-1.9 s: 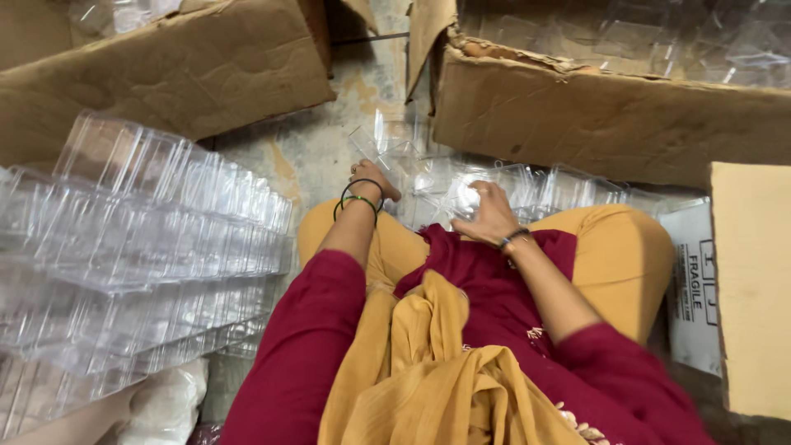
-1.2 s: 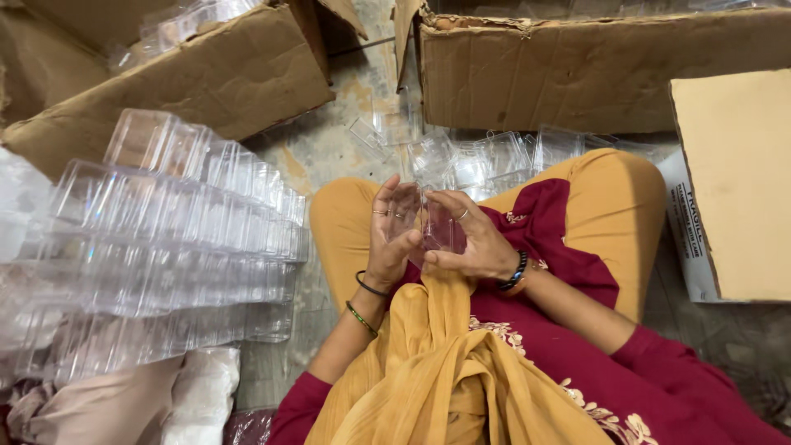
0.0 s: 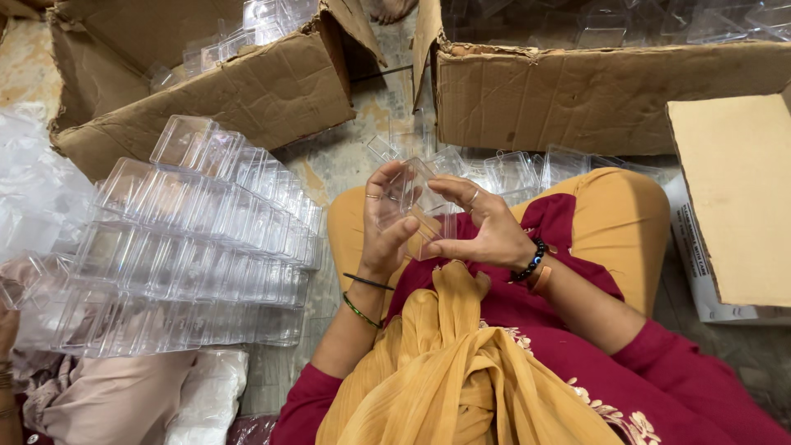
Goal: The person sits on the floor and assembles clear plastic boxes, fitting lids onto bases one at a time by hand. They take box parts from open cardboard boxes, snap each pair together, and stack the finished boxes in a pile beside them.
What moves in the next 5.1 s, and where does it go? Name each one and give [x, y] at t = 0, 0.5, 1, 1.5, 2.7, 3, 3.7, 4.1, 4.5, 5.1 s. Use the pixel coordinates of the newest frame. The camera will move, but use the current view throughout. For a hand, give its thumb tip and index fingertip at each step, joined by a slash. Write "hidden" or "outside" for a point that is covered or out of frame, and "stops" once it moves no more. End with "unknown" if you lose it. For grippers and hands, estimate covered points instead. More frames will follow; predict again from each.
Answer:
clear plastic box half: [405, 198] [408, 216] [401, 218] [413, 227] [274, 330] [274, 330] [274, 330] [274, 330] hidden hidden
clear plastic box half: [426, 219] [426, 228] [420, 237] [424, 236] [274, 334] [274, 334] [274, 334] [274, 334] hidden hidden
clear plastic box half: hidden hidden hidden hidden [382, 147] [384, 144] [400, 223] [389, 239] [424, 230] [421, 225]
clear plastic box half: hidden hidden hidden hidden hidden hidden [520, 169] [513, 183] [449, 211] [449, 230]
left hand: [416, 222]/[396, 163] [396, 202]/[413, 189] [411, 214]/[392, 183] [397, 212]/[389, 191] [297, 342]/[306, 360] [363, 248]/[352, 243] [383, 206]/[386, 192] [363, 224]/[374, 210] [390, 219]/[412, 190] [427, 244]/[418, 189]
right hand: [435, 251]/[433, 184] [442, 258]/[425, 205] [431, 229]/[419, 195] [439, 228]/[430, 203] [444, 177]/[448, 168] [380, 162]/[388, 128] [488, 181]/[506, 165] [498, 178]/[502, 169] [456, 231]/[460, 193] [446, 259]/[451, 204]

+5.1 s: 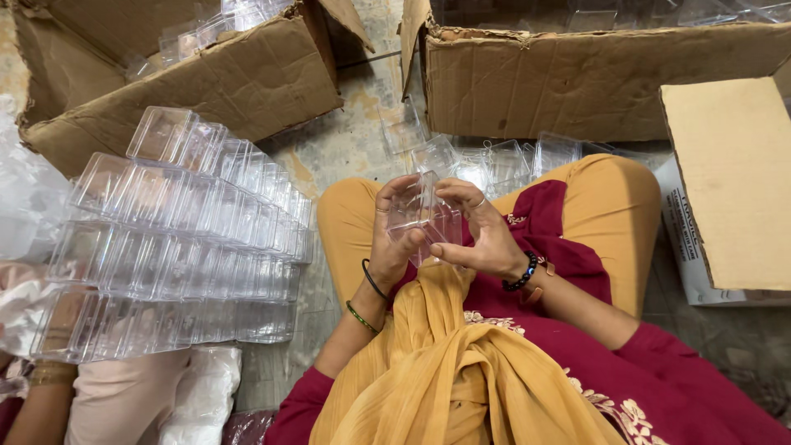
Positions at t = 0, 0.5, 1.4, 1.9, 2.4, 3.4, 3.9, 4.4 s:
clear plastic box half: [410, 216] [408, 218] [404, 232] [393, 211] [403, 225] [262, 328] hidden hidden
clear plastic box half: [439, 220] [433, 221] [432, 232] [415, 230] [417, 228] [267, 330] hidden hidden
left hand: [417, 236]/[407, 180] [428, 244]/[404, 183] [395, 207]/[412, 189] [404, 224]/[381, 176] [374, 206]/[403, 203] [252, 328]/[264, 357] [474, 326]/[506, 302] unknown
right hand: [437, 250]/[440, 194] [440, 254]/[438, 199] [441, 267]/[417, 208] [427, 233]/[411, 186] [420, 242]/[415, 208] [473, 200]/[471, 183] [446, 188]/[416, 144] [472, 166]/[487, 131]

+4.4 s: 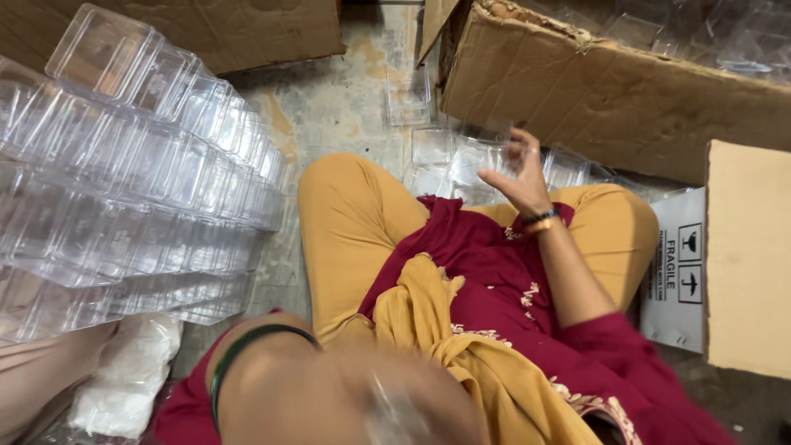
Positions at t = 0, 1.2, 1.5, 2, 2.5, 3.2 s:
clear plastic box half: [509, 153] [394, 168] [394, 164] [422, 210] [435, 238] [430, 245]
clear plastic box half: hidden [425, 142] [444, 183] [449, 217] [454, 246] [445, 249]
right hand: [484, 172]/[505, 132] [413, 148]/[434, 111] [430, 177]/[447, 142] [440, 236]/[457, 175] [455, 284]/[455, 223] [452, 284]/[460, 216]

